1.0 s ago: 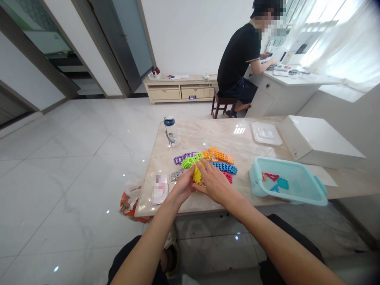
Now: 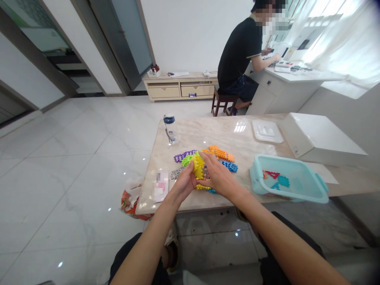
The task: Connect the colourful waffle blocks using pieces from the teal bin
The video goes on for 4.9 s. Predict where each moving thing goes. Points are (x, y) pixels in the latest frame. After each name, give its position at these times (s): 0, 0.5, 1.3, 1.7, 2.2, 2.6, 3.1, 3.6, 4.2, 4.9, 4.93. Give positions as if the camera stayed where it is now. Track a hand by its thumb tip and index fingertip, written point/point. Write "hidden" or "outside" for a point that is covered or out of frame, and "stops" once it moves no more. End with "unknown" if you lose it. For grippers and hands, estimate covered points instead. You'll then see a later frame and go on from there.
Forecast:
stack of yellow waffle blocks: (199, 165) (199, 166) (200, 166) (202, 169) (199, 173) (201, 174) (201, 174) (200, 174) (198, 171) (193, 171) (193, 172)
left hand: (195, 161)/(201, 158) (197, 163)/(203, 162) (197, 162)/(204, 160) (200, 164)/(204, 161) (201, 169)/(205, 168) (207, 171)/(208, 171) (212, 175)/(211, 175) (210, 175)/(209, 176) (206, 170)/(206, 169) (195, 165)/(198, 164) (194, 164)/(197, 164)
right hand: (199, 179)/(196, 153) (201, 175)/(192, 154) (202, 174)/(192, 156) (199, 179)/(195, 154) (199, 179)/(190, 163) (201, 180)/(196, 165) (201, 182)/(199, 171) (201, 182)/(197, 173) (201, 176)/(194, 165) (195, 170)/(189, 167) (194, 170)/(189, 167)

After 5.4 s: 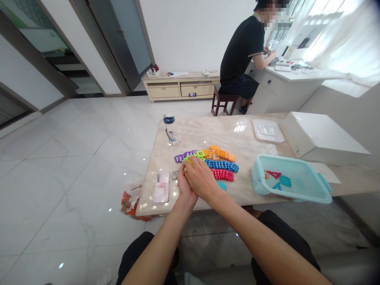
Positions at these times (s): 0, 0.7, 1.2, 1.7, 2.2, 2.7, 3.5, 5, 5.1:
stack of yellow waffle blocks: (186, 167) (189, 169) (188, 171) (186, 173) (186, 172) (185, 172) (188, 168) (204, 177) (204, 177)
left hand: (187, 162)/(191, 163) (193, 162)/(200, 161) (190, 160)/(202, 158) (180, 160)/(195, 154) (179, 159)/(195, 154) (178, 160)/(194, 154) (182, 159)/(194, 154) (206, 170)/(209, 169) (204, 170)/(207, 170)
right hand: (186, 171)/(184, 167) (189, 169)/(186, 166) (186, 172)/(181, 161) (185, 177)/(180, 168) (186, 176)/(181, 164) (186, 177)/(180, 166) (190, 174)/(187, 164) (198, 182)/(193, 167) (198, 180)/(193, 170)

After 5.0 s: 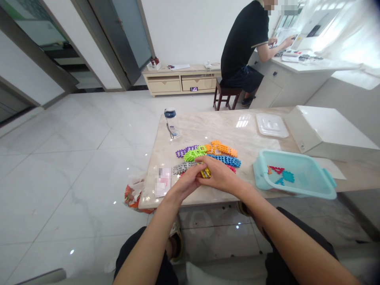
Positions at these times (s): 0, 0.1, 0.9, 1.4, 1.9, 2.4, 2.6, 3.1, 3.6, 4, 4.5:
stack of yellow waffle blocks: (205, 172) (206, 172) (212, 167) (211, 159) (202, 164) (203, 174) (203, 175) (218, 164) (226, 158) (211, 158) (212, 158)
left hand: (208, 165)/(211, 164) (206, 165)/(208, 165) (204, 159)/(210, 159) (206, 162)/(210, 160) (202, 162)/(202, 166) (212, 175)/(209, 174) (211, 173)/(209, 174) (197, 163)/(195, 163) (192, 155)/(193, 155) (183, 160)/(185, 159) (186, 162)/(187, 161)
right hand: (200, 177)/(194, 161) (200, 175)/(194, 165) (204, 167)/(197, 159) (205, 157)/(203, 149) (198, 172)/(199, 152) (204, 183)/(195, 172) (204, 183)/(197, 174) (212, 168)/(217, 162) (225, 162)/(225, 156) (212, 160)/(212, 154) (211, 164)/(214, 154)

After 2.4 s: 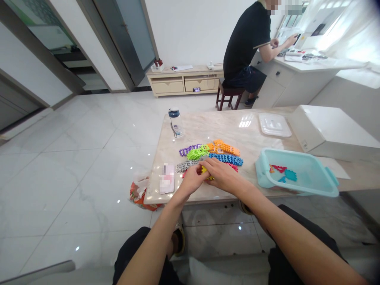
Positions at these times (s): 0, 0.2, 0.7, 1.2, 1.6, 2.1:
stack of yellow waffle blocks: (205, 170) (206, 171) (220, 160) (228, 156) (214, 155) (214, 156)
left hand: (215, 171)/(211, 171) (214, 170)/(211, 171) (200, 160)/(198, 160) (195, 152)/(196, 153) (187, 157)/(188, 156) (189, 159)/(191, 158)
right hand: (206, 180)/(198, 169) (206, 180)/(200, 171) (214, 165)/(219, 160) (227, 160)/(227, 154) (214, 158)/(215, 153) (213, 162)/(216, 152)

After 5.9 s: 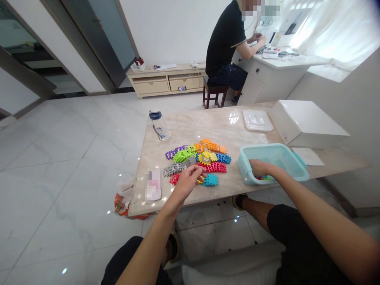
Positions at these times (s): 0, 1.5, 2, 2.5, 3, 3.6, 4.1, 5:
bunch of teal and red waffle blocks: hidden (224, 149) (203, 153) (211, 147) (206, 150) (197, 154) stops
small blue triangular waffle block: hidden (223, 160) (190, 164) (188, 161) (187, 171) stops
bunch of green and blue waffle blocks: hidden hidden (261, 175) (261, 175) (261, 175) (261, 175) (266, 173) (258, 166)
left hand: (204, 170)/(205, 174) (201, 162)/(202, 165) (197, 166)/(194, 165) (194, 162)/(189, 158) (188, 165)/(187, 161) (196, 164)/(194, 162) (209, 160)/(206, 157) (213, 166)/(207, 164)

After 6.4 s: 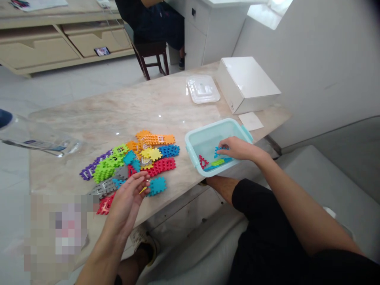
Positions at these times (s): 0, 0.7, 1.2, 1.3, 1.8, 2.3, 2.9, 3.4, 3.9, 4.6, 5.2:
bunch of green and blue waffle blocks: (218, 160) (213, 165) (218, 167) (218, 166) (215, 167) (217, 167) (217, 169) (209, 160) (203, 150) (210, 139) (150, 145)
teal plastic bin: (219, 146) (219, 146) (219, 146) (219, 146) (219, 146) (219, 146) (219, 146) (219, 146) (221, 149) (220, 150) (216, 156)
left hand: (147, 178)/(146, 174) (98, 207)/(104, 197) (62, 220)/(70, 210) (65, 218)/(72, 210) (70, 220)/(75, 211) (96, 208)/(104, 200) (108, 207)/(118, 201) (98, 212)/(111, 203) (99, 213)/(110, 204) (114, 201)/(123, 195) (115, 204)/(124, 200)
right hand: (219, 153)/(220, 153) (216, 176)/(222, 166) (213, 170)/(215, 165) (214, 169)/(214, 164) (216, 175)/(214, 165) (217, 174)/(214, 164) (217, 177)/(211, 165) (206, 166)/(205, 156) (203, 153)/(204, 144) (210, 144)/(215, 138) (154, 139)/(164, 141)

